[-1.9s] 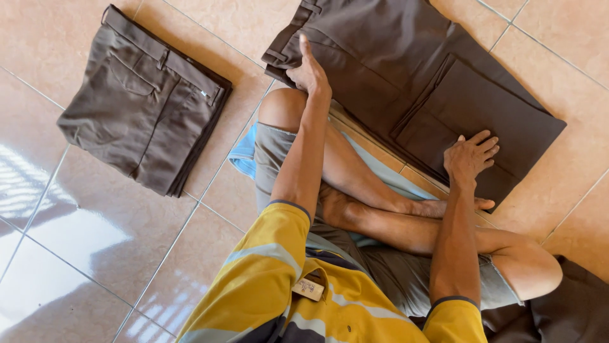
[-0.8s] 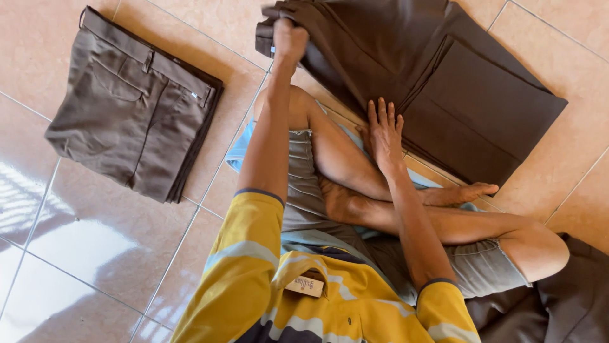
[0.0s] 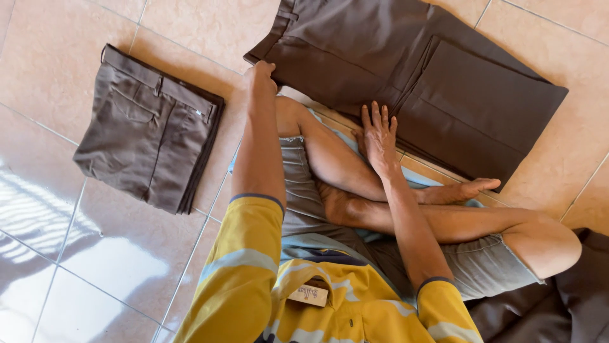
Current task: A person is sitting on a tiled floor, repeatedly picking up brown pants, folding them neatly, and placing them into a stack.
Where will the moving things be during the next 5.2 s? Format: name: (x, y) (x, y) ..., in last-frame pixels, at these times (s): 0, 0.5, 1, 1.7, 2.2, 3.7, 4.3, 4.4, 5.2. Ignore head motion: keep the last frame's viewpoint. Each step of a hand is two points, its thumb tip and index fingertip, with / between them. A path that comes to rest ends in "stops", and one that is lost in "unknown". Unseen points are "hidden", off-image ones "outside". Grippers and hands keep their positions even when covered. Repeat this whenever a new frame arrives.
dark brown pants: (407, 76) (408, 82) (412, 77) (395, 73) (402, 73) (412, 76) (424, 51) (413, 66) (430, 64)
left hand: (272, 59)/(264, 65) (318, 58)/(313, 47) (411, 116)/(413, 94) (411, 136)/(415, 134) (411, 144)/(416, 146) (394, 42)/(399, 29) (437, 111)/(445, 110) (407, 142)/(417, 126) (352, 73)/(339, 67)
right hand: (355, 130)/(364, 106) (486, 119)/(486, 117) (554, 129)/(566, 127) (407, 23)/(415, 26) (457, 117)/(454, 125) (469, 63)/(476, 61) (486, 86)/(477, 81) (465, 124)/(456, 128) (474, 130)/(481, 139)

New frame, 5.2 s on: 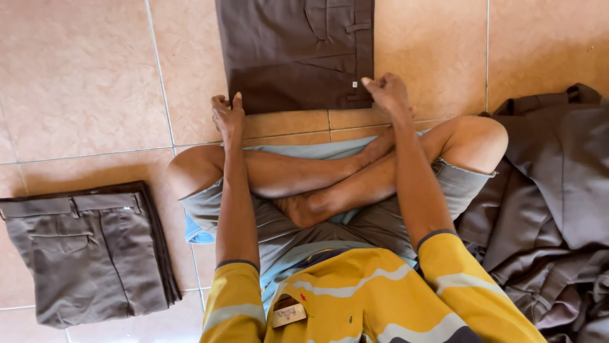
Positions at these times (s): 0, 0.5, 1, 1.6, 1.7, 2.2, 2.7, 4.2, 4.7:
dark brown pants: (298, 46) (300, 46) (310, 57) (313, 45) (310, 41) (303, 53) (301, 56) (297, 65) (294, 61)
left hand: (238, 94)/(223, 96) (252, 100)/(244, 103) (275, 113)/(268, 112) (257, 85)/(240, 84) (260, 91)/(245, 89) (231, 84)/(223, 81) (229, 85)/(217, 83) (223, 85)/(194, 78) (256, 114)/(231, 94)
right hand: (368, 80)/(380, 84) (370, 76)/(384, 77) (338, 87)/(352, 62) (295, 142)/(297, 111) (305, 137)/(302, 110) (302, 146)/(307, 117) (302, 154)/(306, 118) (331, 156)/(310, 147) (322, 134)/(321, 128)

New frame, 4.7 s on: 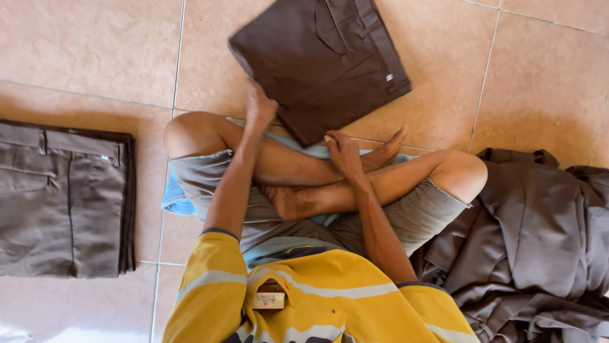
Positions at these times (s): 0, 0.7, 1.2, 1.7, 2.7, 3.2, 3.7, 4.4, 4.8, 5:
dark brown pants: (319, 62) (304, 53) (313, 62) (312, 56) (337, 64) (334, 60) (332, 56) (340, 57) (344, 60) (339, 62)
left hand: (266, 102)/(247, 75) (262, 99)/(252, 74) (269, 103)/(249, 69) (289, 97)/(250, 63) (299, 93)/(280, 82) (300, 76)/(286, 53) (296, 37)/(270, 11) (292, 33)/(268, 2) (275, 106)/(268, 95) (261, 99)/(260, 90)
right hand: (328, 135)/(327, 130) (357, 95)/(374, 92) (361, 109)/(374, 108) (325, 97)/(346, 76) (359, 92)/(381, 79) (281, 132)/(277, 114) (281, 129)/(274, 108) (287, 129)/(281, 108) (290, 129)/(286, 111) (306, 126)/(305, 116)

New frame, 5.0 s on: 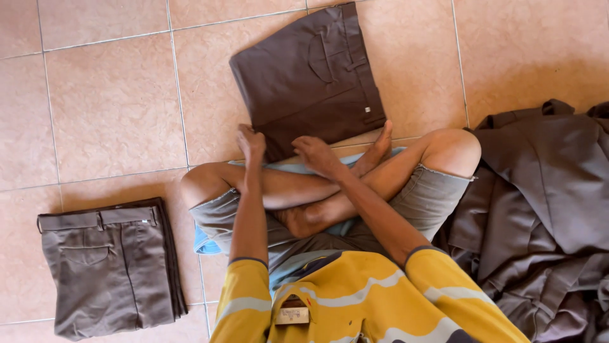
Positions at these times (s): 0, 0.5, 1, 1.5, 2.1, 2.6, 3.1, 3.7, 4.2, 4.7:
dark brown pants: (309, 84) (287, 91) (280, 91) (285, 89) (291, 90) (293, 88) (289, 88) (292, 91) (292, 95) (288, 97)
left hand: (254, 136)/(251, 129) (260, 128)/(240, 110) (263, 127)/(243, 110) (266, 117)/(248, 101) (261, 117)/(242, 104) (253, 114)/(232, 108) (249, 122)/(230, 115) (245, 123)/(234, 124) (244, 122)/(230, 116) (254, 125)/(243, 107)
right hand: (295, 148)/(292, 140) (343, 107)/(358, 105) (325, 110)/(334, 101) (296, 125)/(301, 97) (341, 103)/(359, 95) (341, 101)/(357, 87) (337, 104)/(352, 92) (342, 102)/(356, 99) (340, 106)/(357, 101) (322, 110)/(333, 91)

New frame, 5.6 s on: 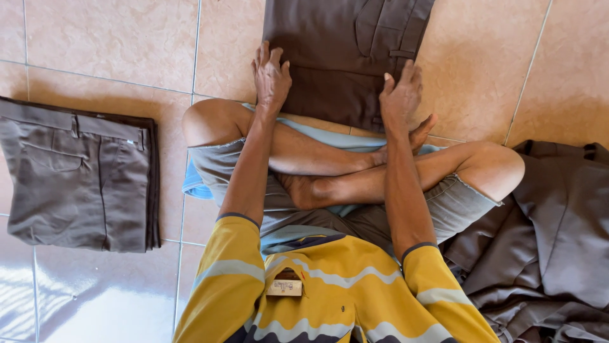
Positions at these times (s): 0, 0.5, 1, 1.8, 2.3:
dark brown pants: (340, 52) (342, 53) (348, 47) (155, 71) outside
left hand: (285, 66)/(281, 53) (285, 61)/(259, 51) (283, 52)/(264, 38) (82, 120)/(65, 135) outside
right hand: (389, 75)/(409, 62) (391, 70)/(411, 75) (394, 67)/(405, 55) (215, 18)/outside outside

